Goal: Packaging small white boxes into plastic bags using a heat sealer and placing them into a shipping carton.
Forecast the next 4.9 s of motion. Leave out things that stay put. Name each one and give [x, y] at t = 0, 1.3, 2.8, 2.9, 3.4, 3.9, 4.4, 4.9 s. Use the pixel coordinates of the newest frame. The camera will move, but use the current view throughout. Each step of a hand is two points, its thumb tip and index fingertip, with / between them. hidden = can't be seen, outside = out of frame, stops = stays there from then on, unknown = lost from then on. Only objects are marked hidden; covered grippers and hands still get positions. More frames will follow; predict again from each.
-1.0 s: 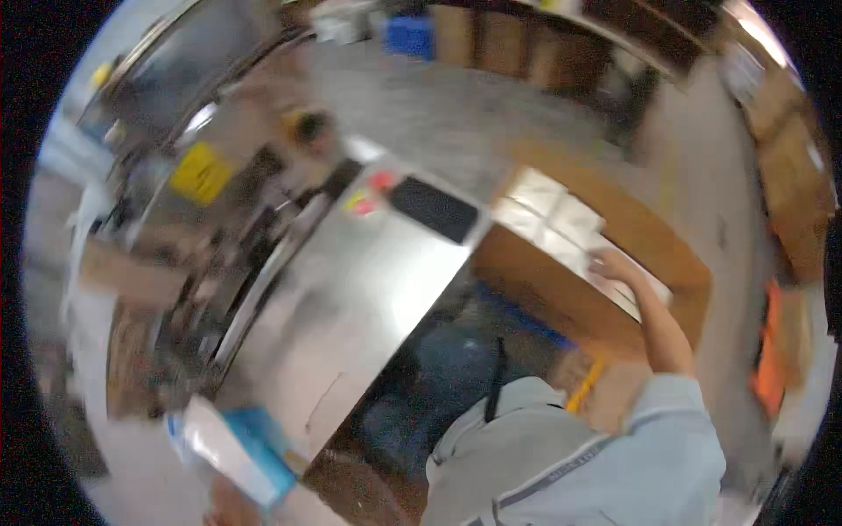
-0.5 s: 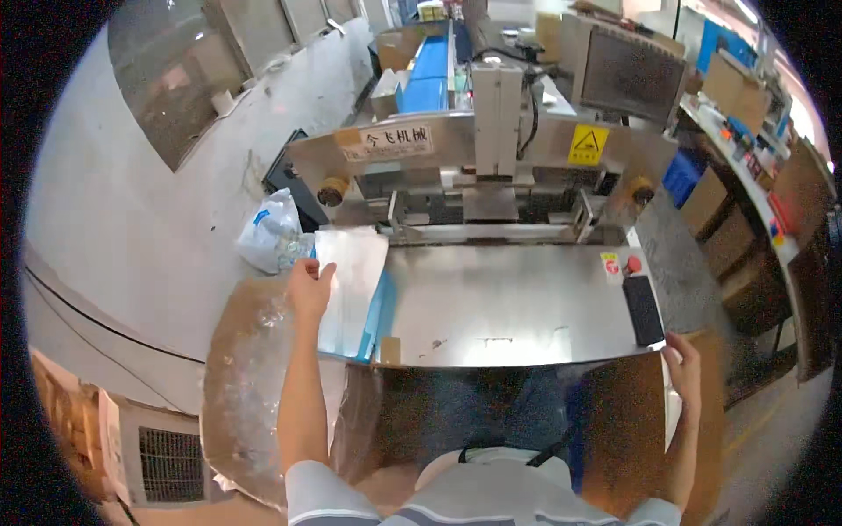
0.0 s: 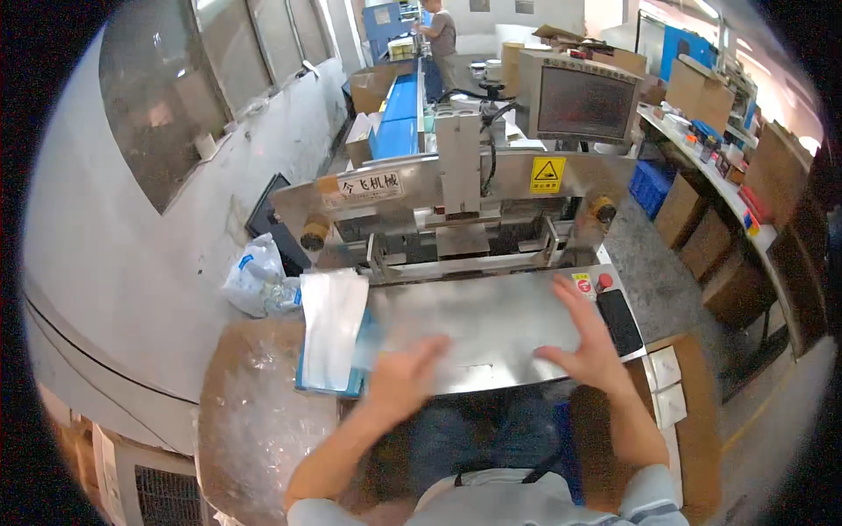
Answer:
clear plastic bag: [408, 329] [487, 355] [467, 286] [467, 281] [473, 283] [470, 293] [467, 292] [496, 340]
small white box: hidden hidden hidden hidden [470, 270] [469, 288] [467, 288] [497, 337]
left hand: [430, 354]/[437, 340] [463, 354]/[458, 356] [485, 357]/[467, 336] [484, 358]/[465, 336] [470, 352]/[433, 328] [469, 349]/[432, 324] [455, 282]/[437, 277] [426, 274]/[433, 281]
right hand: [556, 333]/[563, 297] [525, 357]/[527, 356] [475, 264]/[478, 243] [476, 260]/[479, 241] [477, 254]/[478, 240] [509, 296]/[512, 281] [490, 282]/[506, 270] [514, 347]/[527, 306]

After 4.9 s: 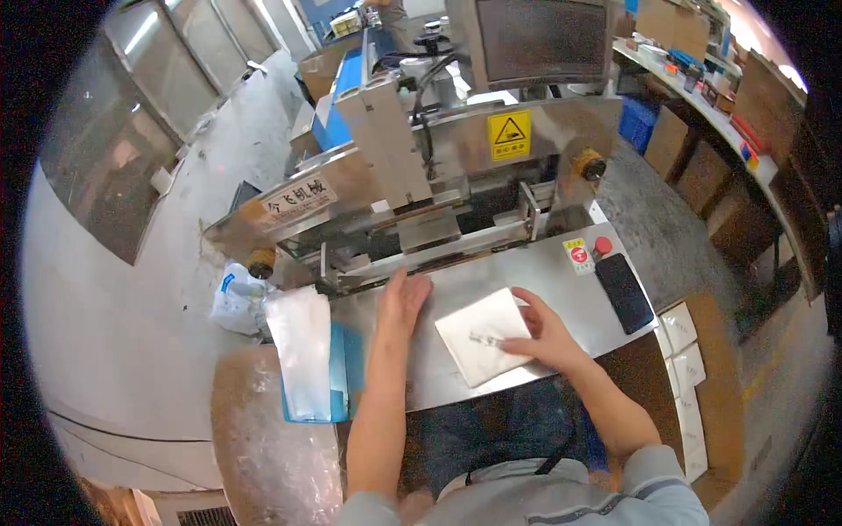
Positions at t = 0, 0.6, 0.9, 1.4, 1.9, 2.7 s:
clear plastic bag: [484, 339] [713, 406] [694, 391] hidden hidden hidden
small white box: [484, 337] [714, 404] [695, 390] hidden hidden hidden
clear plastic offcut strip: hidden [442, 276] [433, 350] hidden hidden hidden
left hand: [396, 272]/[408, 274] [439, 280]/[439, 280] [394, 346]/[391, 338] [245, 444]/[230, 435] [307, 382]/[299, 373] [470, 373]/[445, 348]
right hand: [505, 347]/[514, 292] [723, 408]/[738, 384] [685, 396]/[691, 387] [676, 359]/[675, 352] [662, 371]/[665, 362] [658, 383]/[661, 374]

